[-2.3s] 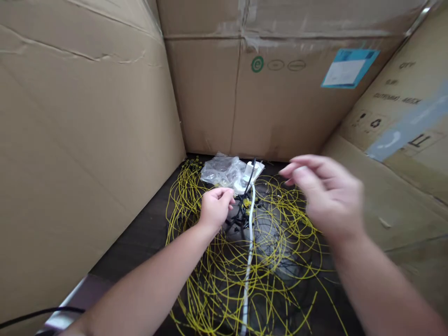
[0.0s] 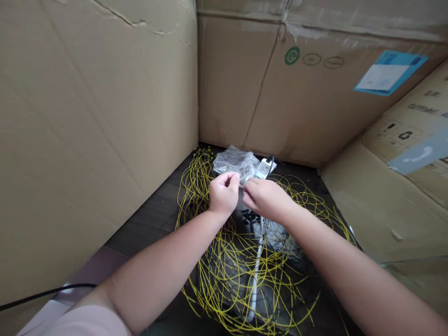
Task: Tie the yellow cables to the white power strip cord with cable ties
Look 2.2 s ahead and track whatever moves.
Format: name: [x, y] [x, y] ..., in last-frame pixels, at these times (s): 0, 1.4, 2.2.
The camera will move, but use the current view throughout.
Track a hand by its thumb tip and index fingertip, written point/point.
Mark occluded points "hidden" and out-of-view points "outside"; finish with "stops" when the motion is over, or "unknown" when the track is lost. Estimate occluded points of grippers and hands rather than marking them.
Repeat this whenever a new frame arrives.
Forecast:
small black cable tie: [242, 188] [276, 208] [274, 209]
left hand: [240, 175]/[242, 179] [271, 209]/[271, 218] [271, 210]/[268, 221]
right hand: [245, 193]/[246, 194] [286, 208]/[282, 203] [278, 212]/[275, 205]

